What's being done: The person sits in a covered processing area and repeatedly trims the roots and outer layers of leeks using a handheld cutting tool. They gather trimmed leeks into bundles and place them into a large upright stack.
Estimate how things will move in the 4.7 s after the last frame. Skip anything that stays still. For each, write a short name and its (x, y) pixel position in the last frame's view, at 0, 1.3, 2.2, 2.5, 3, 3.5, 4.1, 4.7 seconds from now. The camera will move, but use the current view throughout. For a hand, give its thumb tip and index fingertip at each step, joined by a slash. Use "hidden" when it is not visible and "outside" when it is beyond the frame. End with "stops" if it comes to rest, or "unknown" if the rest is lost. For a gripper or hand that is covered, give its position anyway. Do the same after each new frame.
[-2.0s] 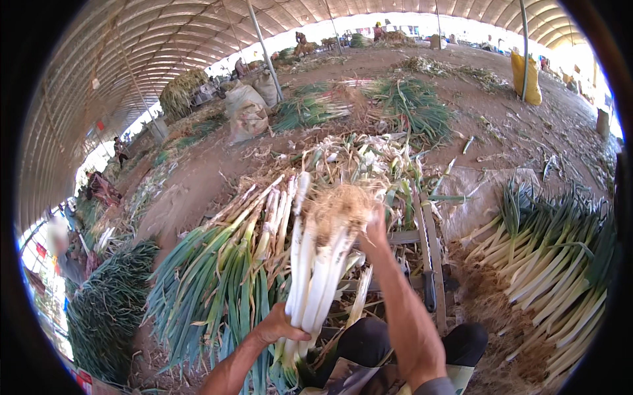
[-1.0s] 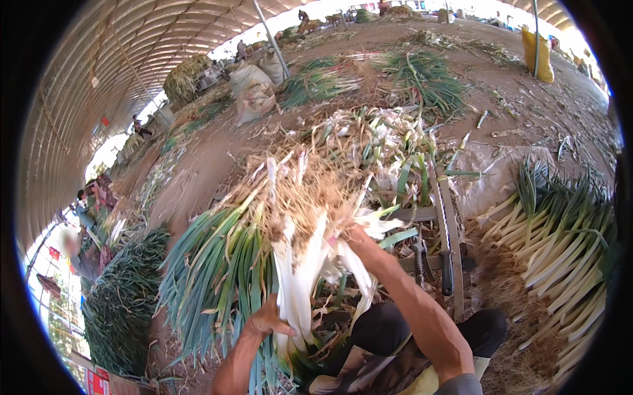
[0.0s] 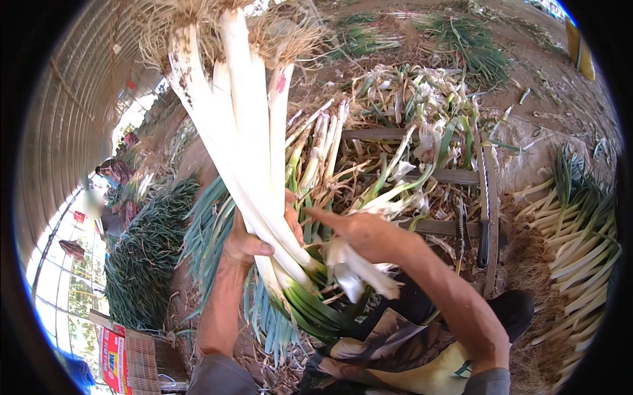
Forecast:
bundle of peeled white leeks: (269, 212) (246, 181) (289, 185) (302, 183) (329, 155) (361, 199) (389, 208) (386, 217)
handful of leek peelings: (358, 269) (411, 238) (311, 276) (334, 315) (271, 271) outside (499, 59) (497, 68)
left hand: (274, 248)/(292, 193) (217, 142)/(238, 105) (293, 158)/(298, 127) (311, 156)/(310, 123) (342, 177)/(338, 148) (382, 216)/(368, 180) (402, 242)/(379, 204) (395, 236)/(378, 204)
right hand: (337, 245)/(316, 221) (431, 217)/(429, 208) (332, 262)/(337, 250) (332, 330)/(308, 322) (347, 219)/(338, 198) outside (505, 37)/(501, 29) (497, 54)/(489, 50)

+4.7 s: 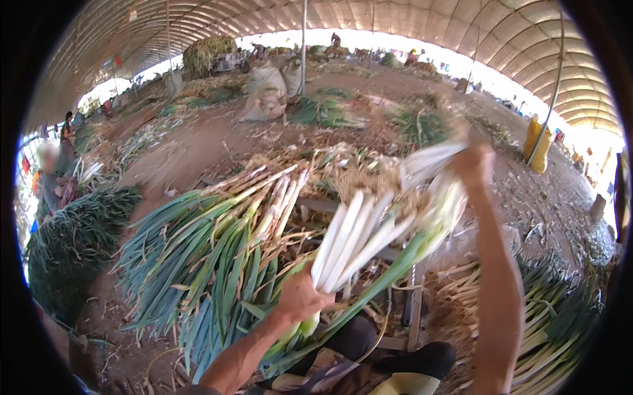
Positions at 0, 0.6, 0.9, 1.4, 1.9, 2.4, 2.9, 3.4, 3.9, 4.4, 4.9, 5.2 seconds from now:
bundle of peeled white leeks: (326, 276) (178, 122) (194, 156) (196, 186) (188, 209) (185, 213) (187, 224) (203, 241) (195, 247) (192, 248) (190, 244) (193, 232)
handful of leek peelings: (440, 183) (393, 165) (339, 242) stops
left hand: (333, 292)/(320, 265) (164, 55)/(169, 47) (186, 113)/(197, 61) (187, 183)/(212, 103) (161, 192)/(183, 114) (150, 195)/(172, 123) (164, 212)/(183, 136) (174, 228)/(192, 148) (160, 235)/(176, 152) (164, 241)/(174, 161) (181, 243)/(190, 174) (182, 208)/(187, 161)
right hand: (443, 166)/(439, 161) (413, 158)/(415, 140) (345, 212)/(347, 178) (333, 232)/(332, 229) (301, 278)/(293, 263) (363, 268)/(361, 271) (258, 253)/(261, 233) (274, 251)/(276, 246) (292, 304)/(290, 299) (298, 279)/(297, 288) (353, 233)/(339, 249) (396, 232)/(398, 219)

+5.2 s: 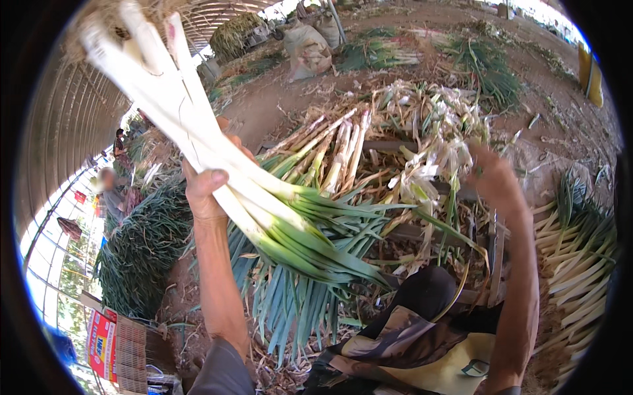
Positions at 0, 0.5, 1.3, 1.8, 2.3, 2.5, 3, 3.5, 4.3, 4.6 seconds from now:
bundle of peeled white leeks: (247, 193) (312, 8) (455, 276) (449, 276) (440, 260) (440, 260) (440, 265) (459, 284) hidden hidden
left hand: (227, 170)/(228, 123) outside (496, 302)/(511, 284) (427, 269)/(416, 250) (351, 189)/(348, 187) (343, 181)/(338, 182) (291, 174)/(284, 169) (441, 326)/(453, 322) unknown
right hand: (480, 163)/(480, 147) (514, 258)/(533, 210) (512, 335)/(530, 286) (507, 338)/(523, 298) (504, 334)/(519, 306) (506, 334)/(520, 308) (508, 337)/(522, 307) (506, 341)/(517, 319) unknown

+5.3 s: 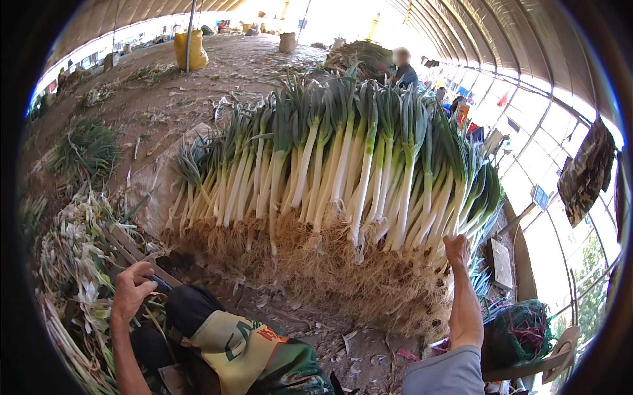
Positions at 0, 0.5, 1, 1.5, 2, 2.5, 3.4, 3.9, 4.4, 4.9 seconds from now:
bundle of peeled white leeks: (457, 197) (444, 189) (443, 193) (417, 175) hidden hidden hidden hidden hidden hidden
handheld trimming tool with hose: hidden hidden hidden hidden hidden (141, 301) (128, 306) (81, 279) (107, 327) (113, 331)
single long leek: hidden hidden hidden hidden (124, 362) (124, 362) (124, 362) (124, 362) (124, 362) (116, 350)
handful of leek peelings: hidden hidden hidden hidden (89, 309) (89, 309) (86, 299) (37, 253) (48, 279) (48, 279)
left hand: (154, 284)/(150, 264) (146, 293)/(142, 275) (138, 303)/(133, 286) (132, 330)/(126, 318) (159, 352)/(153, 348) (125, 347)/(105, 347) (102, 309)/(98, 303) (32, 253)/(32, 256) (109, 348)/(99, 350) (118, 353)/(111, 354)
right hand: (445, 235)/(455, 243) (431, 211)/(452, 202) (443, 232)/(449, 208) (402, 202)/(408, 194) (156, 318)/(146, 282) (152, 314)/(151, 288) (144, 320)/(138, 304) (102, 294)/(101, 282) (134, 339)/(124, 318) (136, 341)/(136, 323)

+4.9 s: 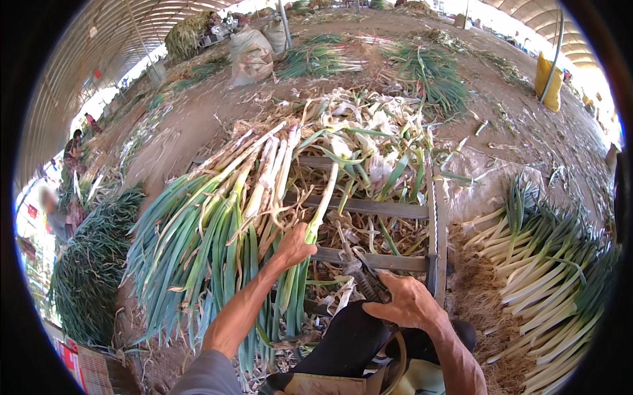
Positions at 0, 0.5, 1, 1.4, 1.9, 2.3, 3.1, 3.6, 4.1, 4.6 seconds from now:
handheld trimming tool with hose: (364, 275) (355, 290) (347, 259) (335, 228) (338, 206) (378, 265) (395, 275) stops
single long leek: (313, 232) (322, 256) (321, 255) (325, 245) (328, 241) (313, 224) (302, 259) (288, 294) (237, 197) (252, 127)
left hand: (316, 247)/(306, 234) (317, 255)/(315, 257) (312, 255)/(312, 243) (328, 250)/(320, 243) (329, 250)/(319, 246) (317, 225)/(312, 225) (305, 273)/(308, 265) (289, 308)/(293, 301) (235, 204)/(238, 198) (254, 111)/(252, 110)
right hand: (371, 308)/(389, 292) (366, 312)/(386, 299) (352, 278)/(370, 268) (343, 250)/(358, 243) (345, 229)/(356, 227) (374, 295)/(397, 279) (393, 232)/(428, 190) (496, 113)/(493, 123) (381, 242)/(383, 221) (315, 266)/(318, 236)

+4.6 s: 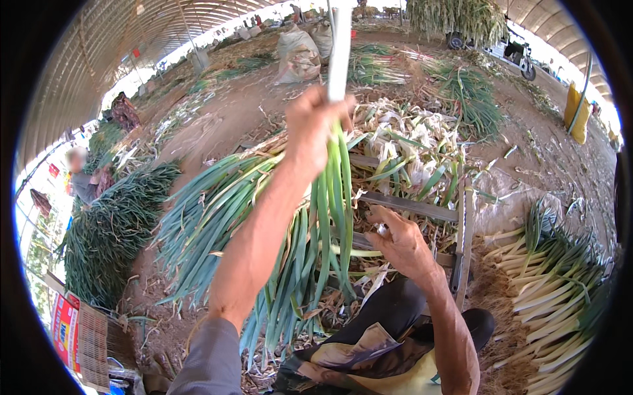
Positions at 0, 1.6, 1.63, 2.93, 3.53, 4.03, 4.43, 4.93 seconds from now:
handheld trimming tool with hose: (427, 266) (427, 266) (427, 266) (427, 266) (427, 266) (430, 247) (431, 260) (429, 264)
single long leek: (334, 114) (531, 267) (548, 265) hidden hidden hidden hidden hidden
left hand: (349, 99)/(344, 98) (457, 250)/(478, 236) (456, 248)/(476, 232) (373, 274)/(368, 257) (389, 283)/(395, 287) (398, 168)/(385, 166) (311, 190)/(290, 170) (312, 192)/(307, 180)
right hand: (372, 237)/(377, 212) (529, 294)/(535, 287) (544, 295)/(550, 287) (443, 276)/(475, 260) (419, 276)/(421, 279) (422, 265)/(437, 257) (425, 281)/(435, 270) (422, 283)/(442, 265)

